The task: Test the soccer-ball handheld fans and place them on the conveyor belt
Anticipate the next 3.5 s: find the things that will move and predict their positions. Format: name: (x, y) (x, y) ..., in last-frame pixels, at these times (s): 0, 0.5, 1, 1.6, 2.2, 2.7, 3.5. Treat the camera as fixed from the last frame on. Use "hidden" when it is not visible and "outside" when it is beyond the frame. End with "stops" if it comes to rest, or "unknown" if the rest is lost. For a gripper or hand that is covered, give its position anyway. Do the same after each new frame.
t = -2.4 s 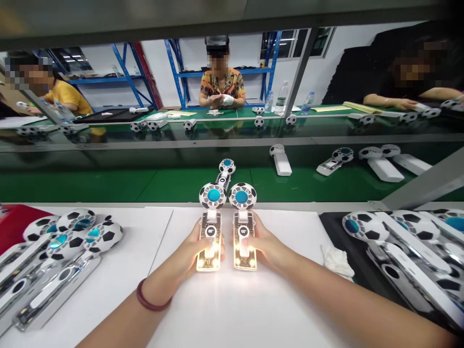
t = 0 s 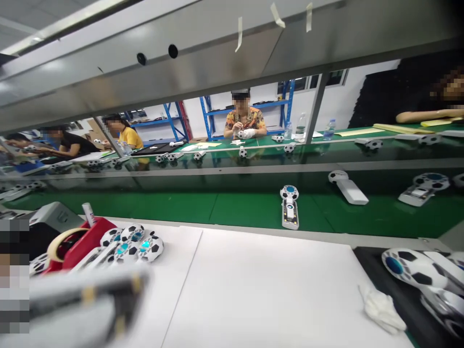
soccer-ball handheld fan: hidden (286, 178) (302, 206) (289, 289) hidden outside (352, 331)

